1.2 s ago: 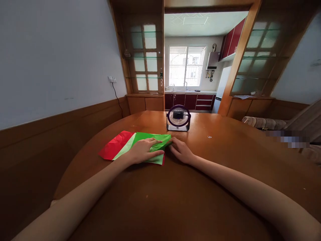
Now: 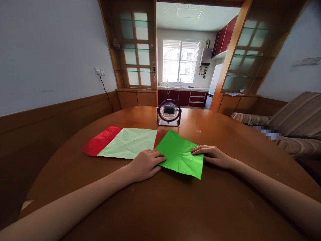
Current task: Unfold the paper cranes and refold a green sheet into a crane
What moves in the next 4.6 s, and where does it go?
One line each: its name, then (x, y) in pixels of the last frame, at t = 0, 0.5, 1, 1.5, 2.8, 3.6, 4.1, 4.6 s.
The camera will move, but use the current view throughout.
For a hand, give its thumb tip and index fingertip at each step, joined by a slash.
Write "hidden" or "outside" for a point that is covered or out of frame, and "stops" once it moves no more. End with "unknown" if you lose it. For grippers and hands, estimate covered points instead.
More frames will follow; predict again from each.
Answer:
bright green paper sheet: (179, 154) (179, 148) (178, 148) (187, 152) (179, 145) (178, 146) (178, 145) (181, 145)
left hand: (160, 166)/(167, 160) (165, 163)/(167, 164) (168, 166)/(171, 165) (182, 171)/(180, 158) (167, 158)/(168, 157) (165, 156)/(174, 150) (189, 149)/(189, 142) (185, 150)/(181, 141)
right hand: (201, 158)/(193, 155) (201, 150)/(197, 153) (198, 147)/(195, 147) (196, 144)/(192, 137) (199, 145)/(197, 149) (195, 144)/(191, 143) (195, 144)/(192, 142) (189, 152)/(187, 141)

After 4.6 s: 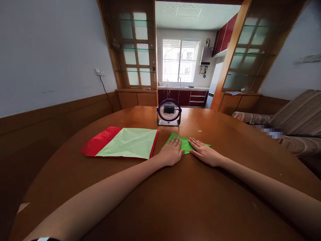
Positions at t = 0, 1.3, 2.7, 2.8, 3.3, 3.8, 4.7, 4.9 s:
bright green paper sheet: (181, 145) (179, 146) (180, 145) (179, 145) (178, 146) (179, 146) (177, 148) (174, 148)
left hand: (185, 150)/(181, 141) (174, 154)/(169, 143) (176, 154)/(170, 143) (173, 155)/(168, 143) (161, 160)/(160, 144) (153, 163)/(154, 143) (160, 159)/(161, 146) (160, 157)/(161, 144)
right hand: (189, 152)/(187, 141) (181, 148)/(178, 138) (183, 151)/(180, 142) (187, 151)/(184, 141) (202, 146)/(195, 139) (209, 145)/(203, 138) (178, 140)/(177, 134) (177, 138)/(174, 135)

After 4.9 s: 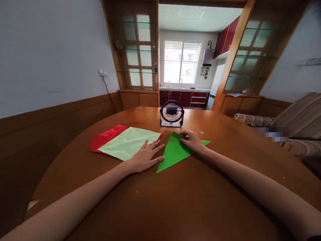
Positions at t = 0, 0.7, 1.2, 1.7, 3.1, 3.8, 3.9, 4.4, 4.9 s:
bright green paper sheet: (178, 149) (170, 147) (180, 154) (183, 158) (184, 148) stops
left hand: (164, 157)/(165, 145) (158, 151)/(170, 145) (168, 168)/(173, 157) (173, 181)/(179, 162) (169, 155)/(174, 147) (192, 152)/(187, 143) (189, 153)/(184, 143) (172, 157)/(171, 146) (172, 157)/(169, 146)
right hand: (180, 139)/(178, 136) (184, 135)/(184, 135) (206, 150)/(203, 151) (208, 157)/(199, 155) (204, 150)/(209, 153) (194, 159)/(189, 148) (195, 160)/(190, 148) (194, 159)/(190, 147) (176, 157)/(176, 145)

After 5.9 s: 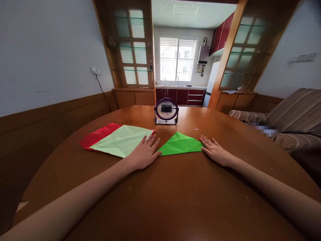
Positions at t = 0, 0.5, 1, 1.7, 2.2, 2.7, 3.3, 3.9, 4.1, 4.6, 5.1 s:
bright green paper sheet: (180, 145) (180, 145) (180, 145) (179, 139) (173, 139) (172, 139) (175, 150) (176, 148) (176, 148) (174, 147) (171, 145)
left hand: (161, 151)/(159, 139) (152, 156)/(154, 142) (162, 153)/(161, 144) (160, 151)/(163, 145) (163, 146)/(161, 150) (160, 141)/(156, 144) (154, 148)/(154, 150) (174, 153)/(177, 145) (170, 154)/(174, 149) (167, 165)/(169, 165) (166, 162)/(161, 165)
right hand: (201, 148)/(199, 138) (210, 148)/(205, 138) (210, 147)/(204, 138) (194, 147)/(194, 131) (188, 137)/(187, 132) (190, 141)/(190, 141) (198, 154)/(190, 152) (197, 162)/(185, 158) (197, 162)/(186, 158) (194, 155)/(189, 155) (182, 144)/(187, 146)

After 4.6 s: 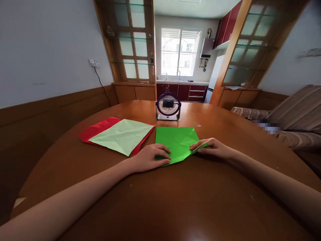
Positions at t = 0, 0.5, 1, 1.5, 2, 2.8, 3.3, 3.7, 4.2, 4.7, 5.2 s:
bright green paper sheet: (177, 144) (174, 142) (172, 142) (173, 142) (173, 142) (173, 142) (173, 143) (173, 144) (172, 145) stops
left hand: (169, 162)/(171, 162) (169, 159)/(164, 162) (168, 159)/(161, 161) (168, 160)/(175, 149) (173, 159)/(179, 158) (181, 153)/(186, 151) (179, 158)/(186, 151) (170, 163)/(179, 154) (155, 168)/(168, 149) (156, 171)/(164, 164) (162, 166)/(162, 166)
right hand: (199, 152)/(192, 152) (186, 140)/(190, 143) (185, 141)/(186, 134) (185, 142)/(184, 140) stops

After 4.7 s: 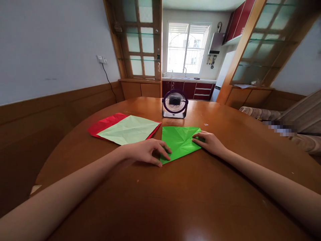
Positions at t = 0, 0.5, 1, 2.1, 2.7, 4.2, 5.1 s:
left hand: (164, 167)/(172, 162) (170, 164)/(170, 163) (169, 164)/(169, 161) (168, 167)/(169, 160) (165, 168)/(170, 160) (181, 171)/(181, 159) (190, 165)/(193, 153)

